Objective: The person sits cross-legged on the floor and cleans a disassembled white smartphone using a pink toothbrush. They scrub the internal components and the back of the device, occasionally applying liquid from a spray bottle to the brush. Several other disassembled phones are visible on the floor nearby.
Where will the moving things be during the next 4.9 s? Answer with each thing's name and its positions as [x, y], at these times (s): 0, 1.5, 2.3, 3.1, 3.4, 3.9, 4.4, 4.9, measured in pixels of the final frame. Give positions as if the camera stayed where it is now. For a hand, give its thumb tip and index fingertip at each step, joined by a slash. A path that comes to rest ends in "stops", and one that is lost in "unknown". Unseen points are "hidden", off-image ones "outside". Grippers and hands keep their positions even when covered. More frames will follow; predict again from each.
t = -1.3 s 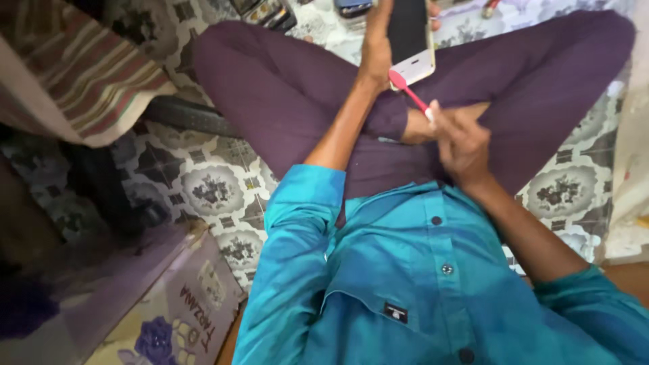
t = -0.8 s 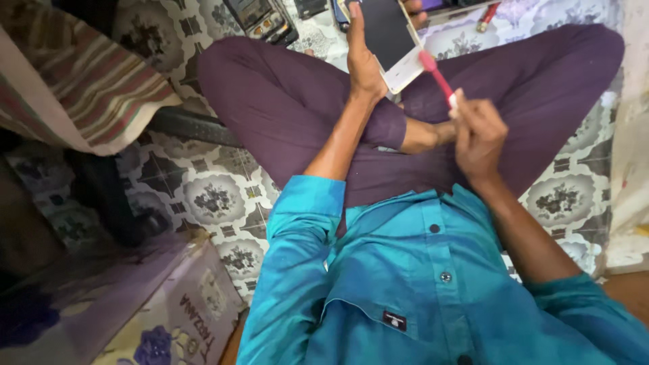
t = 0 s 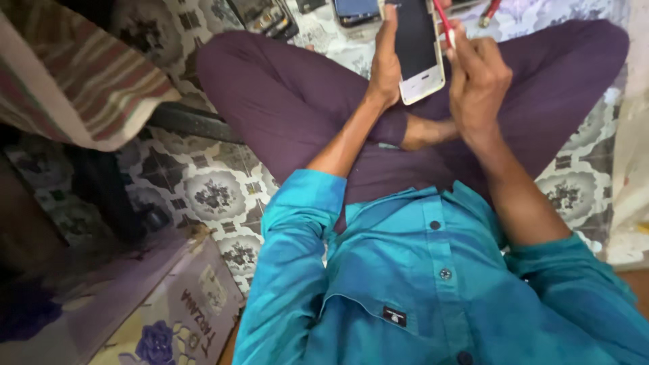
pink toothbrush: [446, 25] [444, 69] [443, 87] [425, 81] [421, 84] [420, 86] [446, 60] [454, 42]
disassembled white smartphone with black flex cable: [416, 46] [396, 37] [368, 47] [389, 52] [396, 55] [413, 54] [417, 63] [415, 59]
left hand: [380, 10]/[431, 6] [355, 4]/outside [355, 3]/outside [361, 3]/outside [371, 4]/outside [395, 1]/outside [396, 7]/[451, 3] [389, 7]/outside
right hand: [456, 60]/[457, 34] [443, 98]/[442, 80] [453, 105]/[455, 85] [437, 107]/[430, 101] [439, 108]/[431, 103] [448, 96]/[443, 78] [456, 87]/[448, 80] [454, 74]/[455, 50]

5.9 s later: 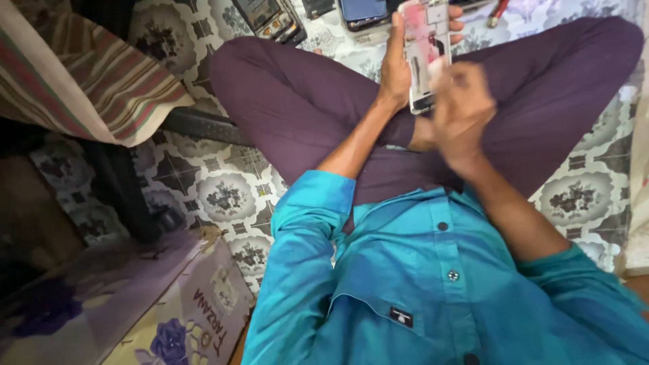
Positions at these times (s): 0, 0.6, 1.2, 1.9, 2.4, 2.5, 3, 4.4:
pink toothbrush: [434, 59] [423, 98] [421, 97] [457, 108] [442, 108] [424, 118] [426, 118] [455, 44]
disassembled white smartphone with black flex cable: [427, 54] [421, 59] [411, 56] [393, 45] [390, 46] [393, 42] [390, 41] [423, 64]
left hand: [389, 18]/[441, 9] [377, 16]/[437, 9] [364, 10]/[421, 7] [332, 9]/outside [333, 10]/[388, 2] [333, 8]/outside [334, 6]/outside [379, 13]/[440, 9]
right hand: [447, 77]/[446, 67] [433, 117]/[432, 97] [435, 119]/[433, 97] [468, 130]/[469, 111] [453, 132]/[447, 116] [450, 131]/[445, 116] [453, 130]/[453, 112] [459, 73]/[462, 52]

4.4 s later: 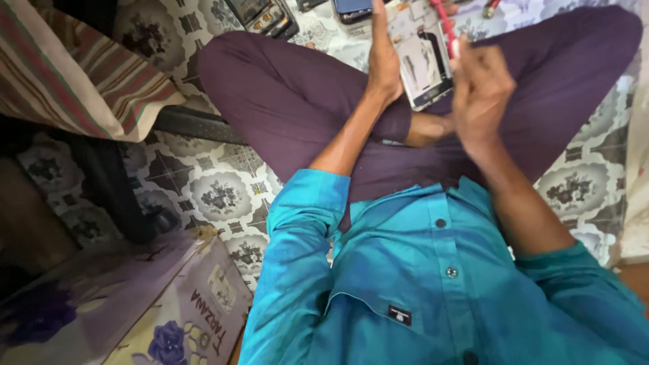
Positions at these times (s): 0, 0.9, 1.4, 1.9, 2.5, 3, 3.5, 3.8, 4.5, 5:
pink toothbrush: [450, 33] [445, 39] [448, 47] [439, 61] [440, 67] [425, 72] [451, 94] [453, 92] [450, 49] [455, 85]
disassembled white smartphone with black flex cable: [418, 55] [415, 53] [416, 52] [415, 49] [412, 47] [411, 43] [398, 39] [401, 39] [418, 50] [414, 52]
left hand: [371, 3]/outside [367, 9]/[428, 3] [368, 7]/[429, 1] [364, 5]/outside [363, 1]/outside outside outside outside outside outside
right hand: [455, 64]/[458, 41] [443, 77]/[439, 61] [444, 82]/[446, 59] [447, 91]/[445, 73] [443, 97]/[439, 88] [439, 108]/[435, 92] [463, 122]/[455, 116] [462, 108]/[463, 88] [456, 75]/[460, 52] [463, 107]/[465, 85]

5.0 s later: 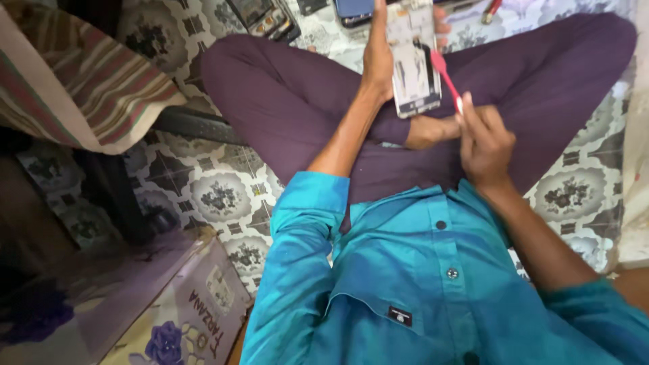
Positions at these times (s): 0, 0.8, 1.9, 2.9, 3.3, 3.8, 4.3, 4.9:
pink toothbrush: [453, 92] [464, 113] [438, 102] [444, 59] [447, 47] [449, 43] [428, 55] [429, 122]
disassembled white smartphone with black flex cable: [413, 59] [394, 44] [399, 49] [413, 59] [418, 60] [421, 60] [418, 62] [407, 51]
left hand: [373, 2]/[431, 5] [343, 1]/[398, 3] [343, 8]/[400, 3] [364, 15]/[425, 11] [373, 17]/[432, 8] [379, 17]/[431, 10] [360, 22]/[435, 14] [361, 4]/[425, 10]
right hand: [462, 114]/[464, 92] [473, 134]/[473, 127] [455, 124]/[455, 103] [446, 92]/[446, 74] [450, 83]/[448, 65] [446, 80]/[447, 63] [433, 93]/[433, 70] [438, 135]/[436, 116]

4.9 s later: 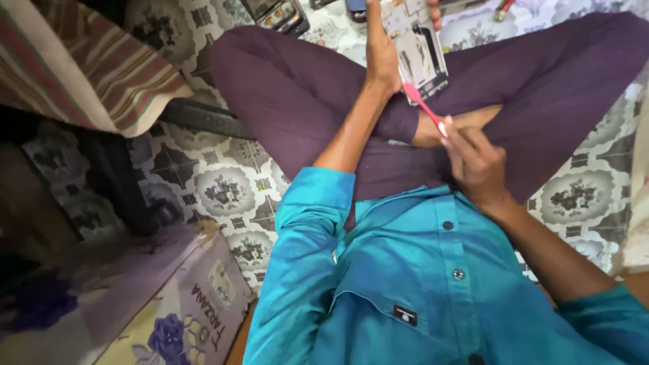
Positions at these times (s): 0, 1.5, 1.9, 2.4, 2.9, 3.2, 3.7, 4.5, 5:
pink toothbrush: [434, 119] [461, 38] [467, 98] [421, 93] [420, 68] [448, 40] [451, 37] [435, 99] [461, 97]
disassembled white smartphone with black flex cable: [414, 46] [424, 62] [414, 57] [416, 49] [421, 46] [417, 53] [419, 57] [406, 45] [393, 37]
left hand: outside/[433, 4] [382, 6]/[441, 10] [365, 2]/[431, 4] [363, 2]/outside [371, 3]/outside [370, 8]/[431, 1] [376, 9]/outside outside outside
right hand: [443, 132]/[442, 112] [469, 71]/[472, 46] [476, 124]/[476, 105] [444, 105]/[445, 81] [442, 91]/[437, 79] [442, 78]/[444, 61] [446, 80]/[447, 57] [447, 116]/[449, 96] [468, 131]/[463, 113]

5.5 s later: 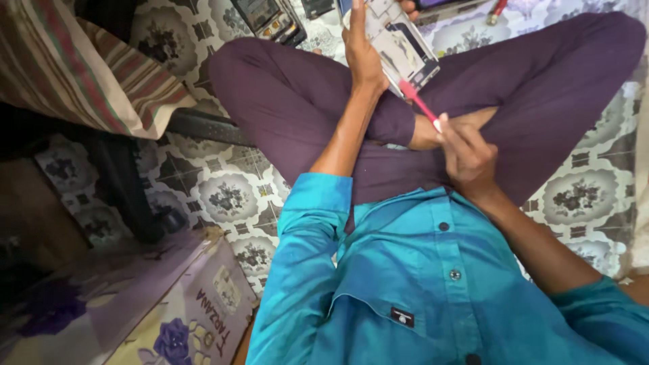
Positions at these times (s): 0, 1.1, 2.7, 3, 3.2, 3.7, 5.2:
pink toothbrush: [430, 116] [422, 105] [498, 57] [488, 55] [489, 54] [491, 57] [419, 95]
disassembled white smartphone with black flex cable: [392, 43] [384, 42] [250, 4] stops
left hand: [351, 3]/outside [342, 3]/outside outside outside outside outside [397, 22]/[426, 12]
right hand: [460, 131]/[452, 118] [452, 120]/[445, 107] [487, 84]/[489, 70] [481, 84]/[485, 69] [481, 82]/[485, 67] [484, 84]/[488, 70] [446, 107]/[444, 86]

